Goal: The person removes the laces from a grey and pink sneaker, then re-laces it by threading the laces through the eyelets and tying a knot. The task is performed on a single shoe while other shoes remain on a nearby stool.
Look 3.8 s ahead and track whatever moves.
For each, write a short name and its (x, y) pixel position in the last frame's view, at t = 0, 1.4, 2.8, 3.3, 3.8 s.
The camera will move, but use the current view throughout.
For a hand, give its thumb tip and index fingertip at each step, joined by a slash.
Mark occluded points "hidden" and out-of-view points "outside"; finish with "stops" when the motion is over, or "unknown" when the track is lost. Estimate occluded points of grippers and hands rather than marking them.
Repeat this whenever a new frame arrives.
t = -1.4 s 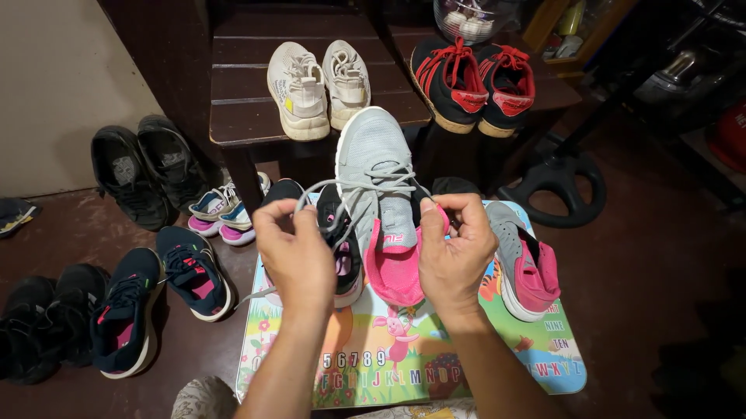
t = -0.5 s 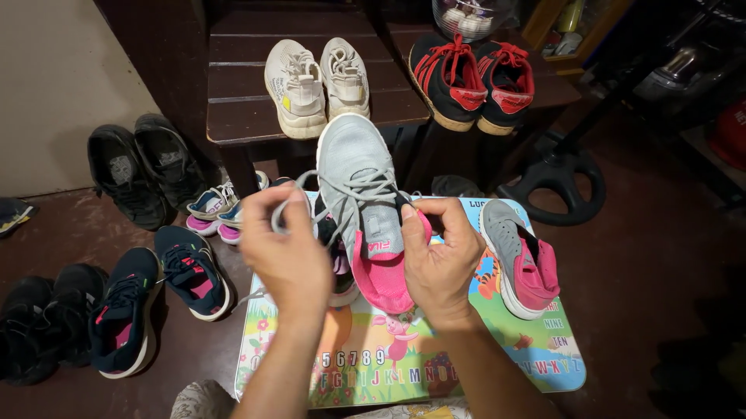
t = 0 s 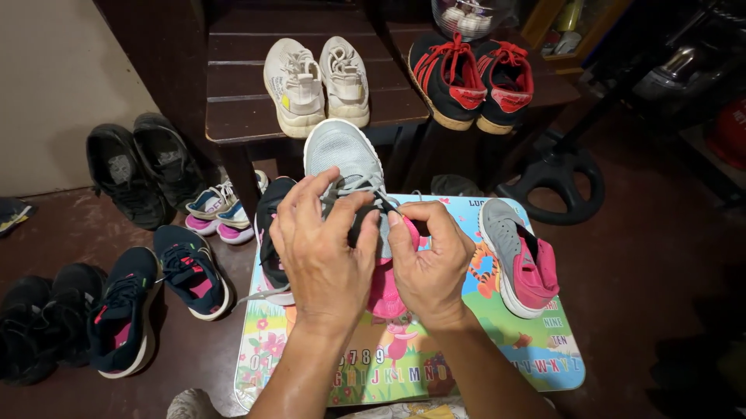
left hand: (374, 218)/(366, 196) (375, 218)/(364, 203) (352, 212)/(344, 208) (372, 215)/(363, 197) (366, 217)/(360, 214)

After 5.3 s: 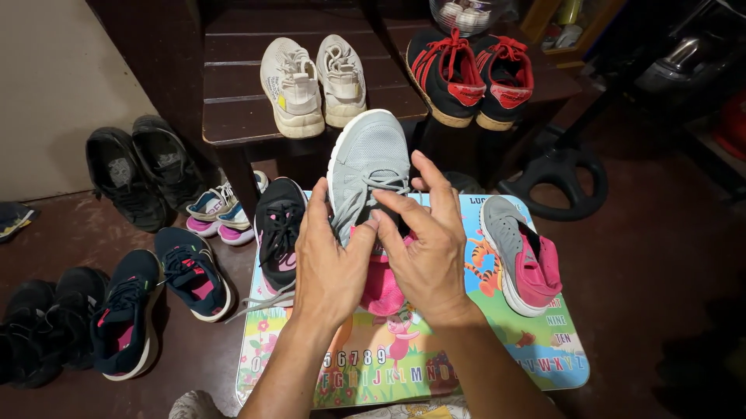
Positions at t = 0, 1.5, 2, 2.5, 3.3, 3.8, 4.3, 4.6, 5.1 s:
right hand: (377, 218)/(379, 192) (382, 210)/(386, 199) (456, 189)/(451, 186) (378, 217)/(379, 197) (453, 191)/(451, 188) (382, 217)/(383, 199) (394, 204)/(398, 198) (443, 184)/(442, 182) (390, 211)/(398, 184)

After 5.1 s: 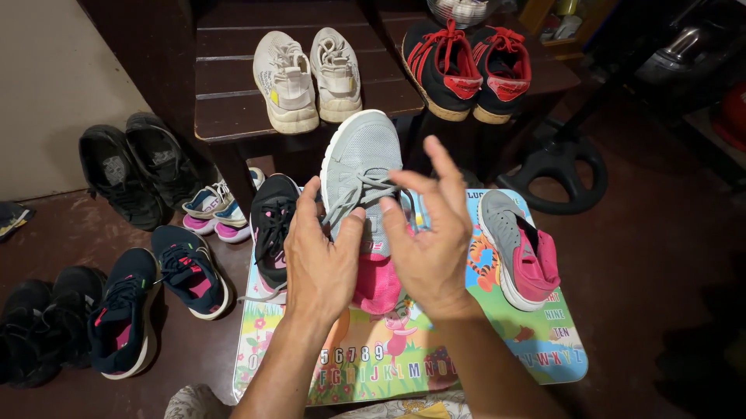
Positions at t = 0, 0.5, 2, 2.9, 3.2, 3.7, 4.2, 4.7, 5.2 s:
grey and pink sneaker: (366, 212) (363, 210) (360, 202) (353, 216) (347, 218) (343, 222) (351, 220) stops
grey shoelace: (366, 191) (363, 183) (360, 174) (347, 187) (344, 190) (342, 195) (337, 189) (346, 189) (346, 192)
left hand: (356, 210)/(316, 176) (341, 206)/(317, 181) (332, 205)/(308, 180) (358, 225)/(354, 193) (356, 215)/(343, 190) (345, 210)/(335, 206) (294, 193)/(294, 195) (345, 213)/(340, 192) (353, 210)/(344, 203)
right hand: (387, 205)/(395, 177) (378, 202)/(383, 196) (402, 195)/(405, 200) (379, 210)/(388, 206) (369, 215)/(377, 209) (361, 221)/(368, 216) (390, 200)/(398, 199) (379, 209)/(387, 205) (372, 213)/(381, 208)

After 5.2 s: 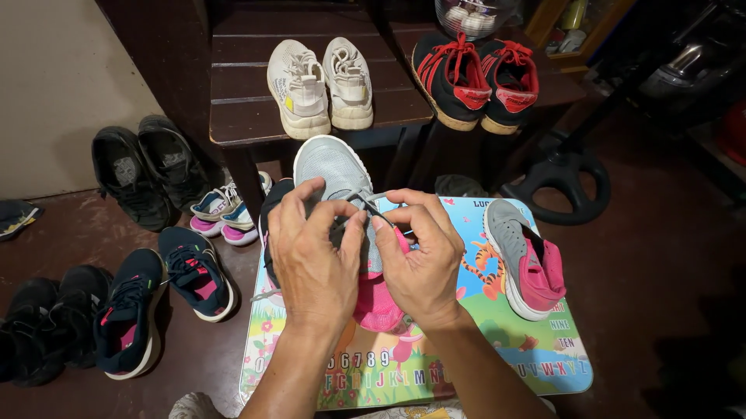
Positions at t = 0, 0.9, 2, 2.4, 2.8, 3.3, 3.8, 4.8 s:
grey shoelace: (353, 200) (351, 194) (350, 201) (342, 188) (350, 190) (357, 193) (362, 192) (349, 188)
left hand: (360, 218)/(351, 210) (308, 205)/(302, 206) (343, 211)/(334, 206) (270, 196)/(276, 198) (333, 218)/(313, 184) (364, 234)/(361, 214) (372, 230)/(369, 216) (308, 210)/(310, 211)
right hand: (379, 221)/(387, 217) (402, 204)/(409, 207) (377, 218)/(386, 217) (407, 199)/(411, 202) (401, 205)/(409, 206) (392, 213)/(400, 212) (395, 212)/(401, 212) (404, 206)/(409, 208)

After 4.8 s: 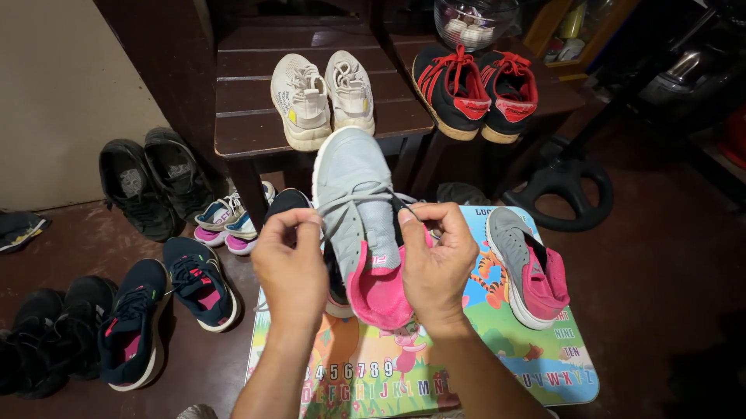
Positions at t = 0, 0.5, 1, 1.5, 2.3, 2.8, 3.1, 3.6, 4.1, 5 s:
grey and pink sneaker: (366, 225) (359, 230) (355, 235) (369, 225) (365, 228) (370, 233) (374, 236) stops
grey shoelace: (352, 197) (358, 205) (354, 207) (344, 194) (355, 200) (363, 207) (368, 208) (378, 206) (369, 209) (383, 207)
left hand: (312, 219)/(314, 220) (368, 229)/(359, 208) (348, 221)/(341, 217) (257, 214)/(268, 213) (361, 238)/(306, 199) (362, 233)/(313, 194) (366, 237)/(319, 196) (355, 235)/(321, 194) (363, 237)/(320, 199) (352, 232)/(317, 201)
right hand: (406, 214)/(411, 216) (387, 226)/(395, 225) (383, 228)/(392, 226) (413, 211)/(421, 214) (403, 217)/(410, 212) (373, 232)/(370, 202) (375, 235)/(379, 212) (434, 203)/(436, 201) (377, 232)/(378, 206) (456, 201)/(452, 199)

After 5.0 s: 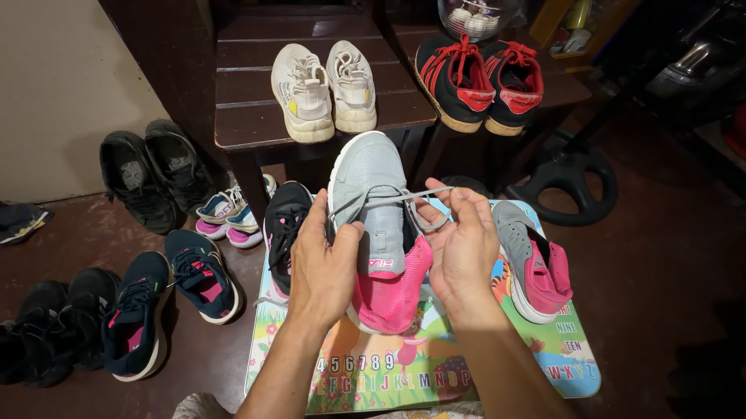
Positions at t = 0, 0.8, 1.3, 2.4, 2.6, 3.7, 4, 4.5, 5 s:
grey shoelace: (385, 199) (369, 201) (381, 200) (384, 197) (379, 196) (367, 200) (367, 191) (371, 190) (376, 186)
left hand: (353, 224)/(318, 193) (360, 229)/(318, 192) (355, 226)/(320, 192) (353, 224)/(321, 196) (352, 220)/(317, 194) (348, 220)/(318, 185) (329, 228)/(313, 200) (339, 220)/(312, 188) (349, 215)/(322, 184)
right hand: (458, 193)/(454, 191) (391, 211)/(395, 204) (458, 189)/(459, 185) (458, 197)/(458, 195) (452, 192)/(459, 186) (391, 207)/(401, 203) (420, 194)/(425, 191) (459, 188)/(507, 169) (402, 215)/(411, 209)

